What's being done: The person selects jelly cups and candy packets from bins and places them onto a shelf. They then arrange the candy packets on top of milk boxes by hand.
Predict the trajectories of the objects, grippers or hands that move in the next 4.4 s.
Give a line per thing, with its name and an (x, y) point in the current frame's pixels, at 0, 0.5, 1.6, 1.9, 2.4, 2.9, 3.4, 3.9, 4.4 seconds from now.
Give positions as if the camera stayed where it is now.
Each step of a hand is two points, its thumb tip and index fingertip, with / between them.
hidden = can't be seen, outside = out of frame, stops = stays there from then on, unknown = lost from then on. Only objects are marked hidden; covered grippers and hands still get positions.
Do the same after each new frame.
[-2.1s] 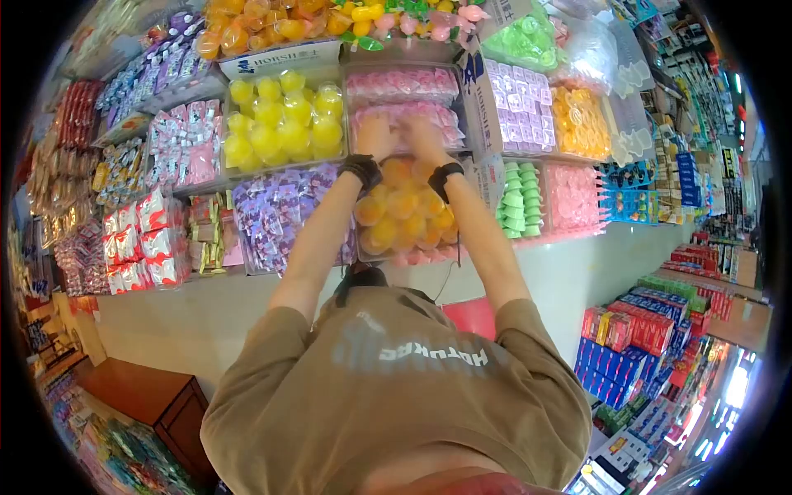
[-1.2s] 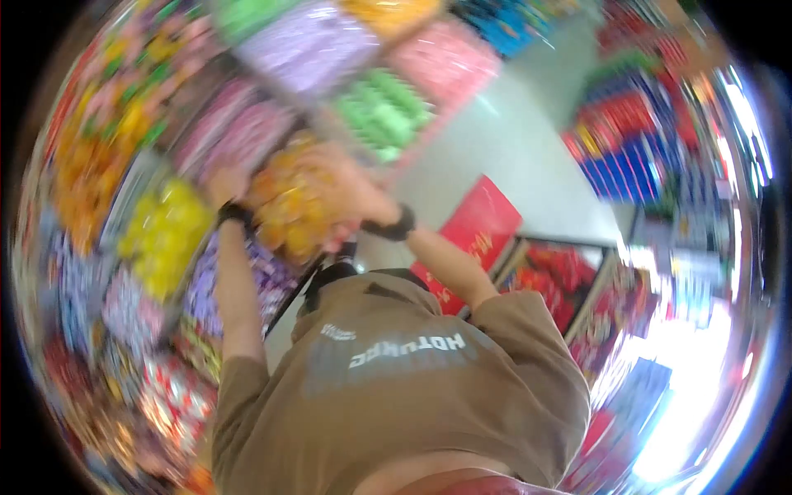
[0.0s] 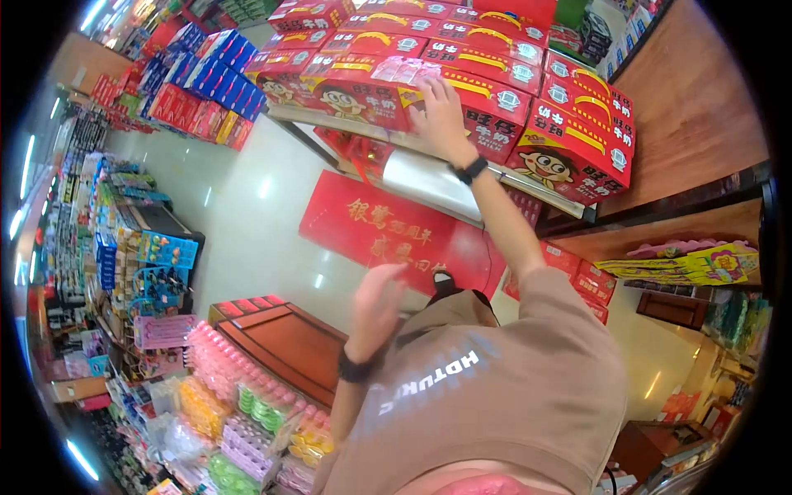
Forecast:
small pink candy packets: (424, 74) (423, 138) (332, 383) (314, 454) outside outside hidden hidden hidden
left hand: (399, 283)/(401, 267) (419, 184)/(399, 162) (334, 391)/(324, 385) (322, 455)/(309, 455) outside (330, 491)/outside (328, 490)/(329, 493) (312, 478)/(307, 477) (387, 308)/(383, 293)
right hand: (414, 106)/(419, 83) (436, 157)/(428, 145) (338, 376)/(329, 378) (319, 443)/(312, 448) outside (332, 489)/(332, 493) (306, 491)/(305, 492) (320, 385)/(315, 382) (387, 302)/(379, 294)

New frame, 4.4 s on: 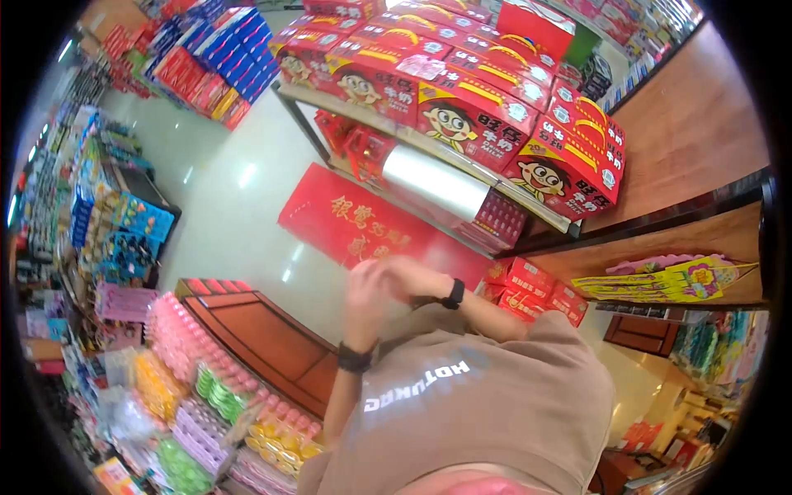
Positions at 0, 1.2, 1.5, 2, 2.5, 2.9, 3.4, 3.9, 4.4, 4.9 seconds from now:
small pink candy packets: (421, 67) (414, 65) (427, 100) (447, 265) (410, 358) (385, 413) (358, 478) (266, 493) hidden hidden
left hand: (385, 283)/(383, 267) (407, 78)/(411, 65) (408, 97)/(425, 92) (442, 261)/(449, 265) (403, 374)/(403, 383) (399, 404)/(399, 406) (366, 483)/(363, 484) (279, 492)/(272, 492) (266, 479)/(267, 483) (270, 477)/(270, 479)
right hand: (381, 282)/(372, 274) (413, 80)/(416, 65) (427, 103)/(432, 91) (443, 276)/(450, 275) (397, 375)/(409, 375) (385, 424)/(392, 422) (353, 479)/(353, 481) (258, 489)/(254, 493) (260, 474)/(253, 474) (264, 471)/(257, 472)

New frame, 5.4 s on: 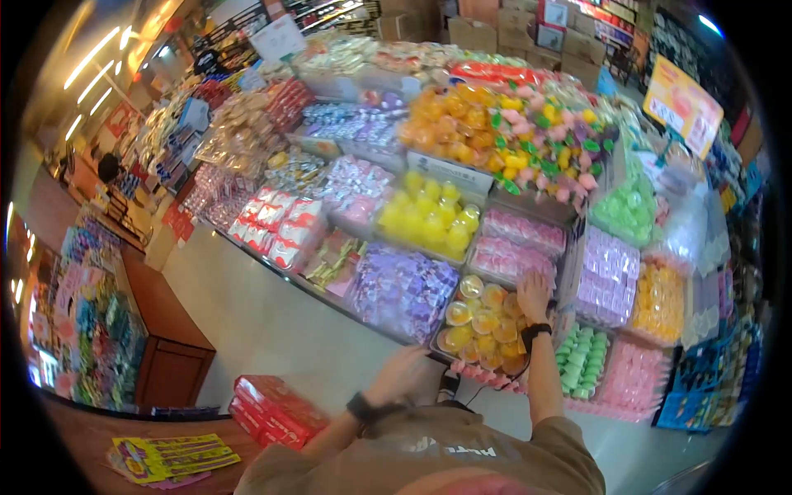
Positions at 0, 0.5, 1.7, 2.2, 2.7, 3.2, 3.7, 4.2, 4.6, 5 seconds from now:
left hand: (424, 366)/(426, 353) (330, 380)/(332, 371) (244, 399)/(239, 396) (251, 337)/(250, 331) (300, 282)/(303, 268) (274, 291)/(278, 282) (256, 277)/(261, 271) (234, 272)/(236, 271) (231, 282)/(234, 276) (229, 285)/(232, 281)
right hand: (518, 282)/(528, 272) (449, 317)/(450, 301) (228, 362)/(226, 360) (278, 280)/(278, 272) (309, 263)/(312, 250) (299, 230)/(302, 216) (297, 227)/(303, 212) (266, 226)/(269, 205) (268, 213)/(271, 196) (276, 205)/(278, 188)

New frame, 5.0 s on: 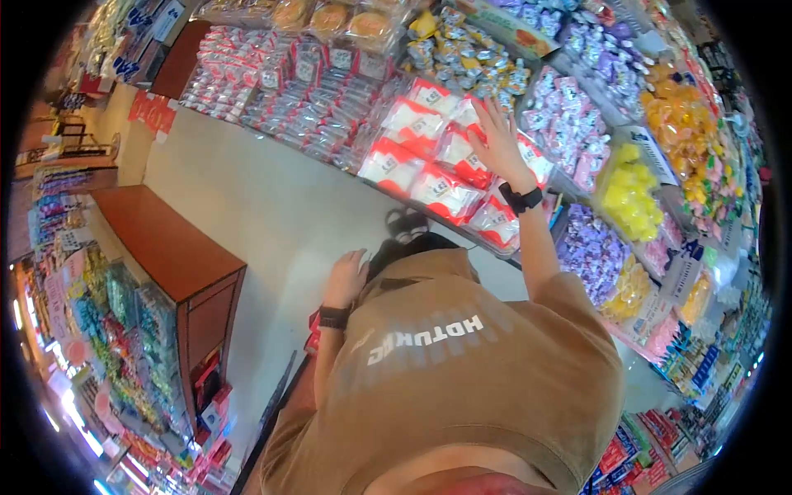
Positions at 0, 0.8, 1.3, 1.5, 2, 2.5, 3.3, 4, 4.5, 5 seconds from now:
left hand: (367, 263)/(364, 251) (321, 254)/(317, 243) (283, 257)/(281, 248) (279, 260)/(279, 251) (247, 254)/(246, 248) (239, 230)/(241, 224) (221, 204)/(222, 200) (264, 287)/(268, 286) (277, 315)/(278, 315) (380, 254)/(384, 250)
right hand: (470, 134)/(476, 102) (483, 181)/(486, 158) (359, 204)/(364, 183) (304, 192)/(308, 175) (277, 149)/(274, 122) (274, 142)/(277, 116) (230, 121)/(227, 108) (219, 207)/(214, 209) (250, 255)/(253, 256) (268, 273)/(272, 271)

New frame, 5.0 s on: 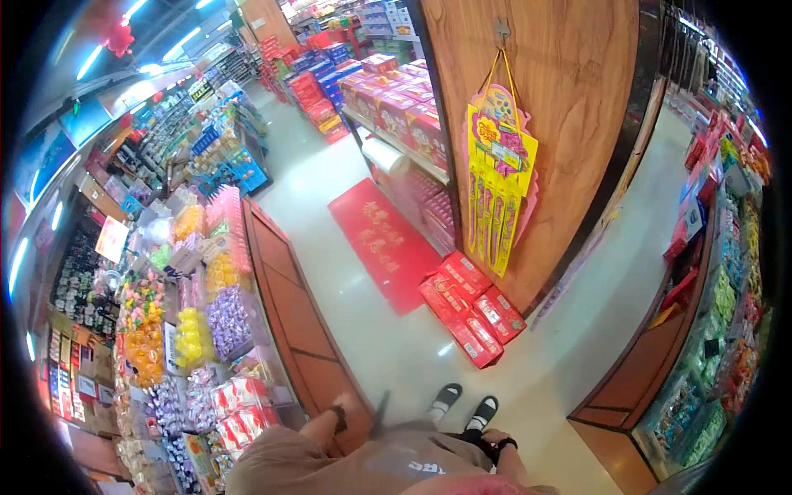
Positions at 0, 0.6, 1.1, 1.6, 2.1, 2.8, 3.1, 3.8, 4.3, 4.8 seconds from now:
left hand: (359, 407)/(359, 406) (370, 381)/(370, 375) (280, 396)/(274, 390) (258, 388)/(252, 382) (274, 328)/(271, 320) (260, 291)/(257, 286) (246, 280)/(242, 275) (226, 269)/(222, 267) (231, 250)/(229, 249) (232, 230)/(230, 230)
right hand: (479, 439)/(482, 436) (489, 403)/(491, 403) (422, 373)/(425, 371) (335, 350)/(338, 346) (299, 306)/(293, 302) (270, 279)/(262, 274) (253, 269)/(247, 266) (229, 261)/(223, 262) (239, 237)/(235, 239) (248, 216)/(246, 217)

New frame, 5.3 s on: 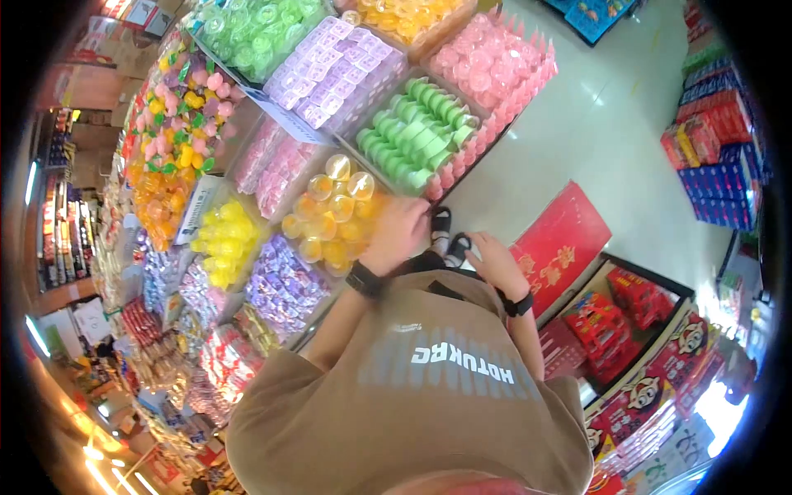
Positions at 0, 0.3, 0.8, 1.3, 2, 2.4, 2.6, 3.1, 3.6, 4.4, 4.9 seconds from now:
left hand: (423, 221)/(426, 206) (406, 186)/(403, 168) (407, 192)/(402, 178) (410, 184)/(405, 172) (466, 97)/(459, 81) (491, 74)/(484, 62) (502, 99)/(497, 84) (492, 121)/(491, 112) (492, 122)/(491, 112) (499, 120)/(489, 124) (499, 119)/(493, 123)
right hand: (468, 253)/(468, 235) (459, 240)/(458, 221) (435, 210)/(430, 191) (456, 181)/(449, 168) (533, 117)/(523, 101) (512, 82)/(504, 68) (514, 102)/(505, 87) (520, 119)/(510, 98) (514, 120)/(504, 105) (508, 114)/(502, 110) (519, 128)/(496, 113)

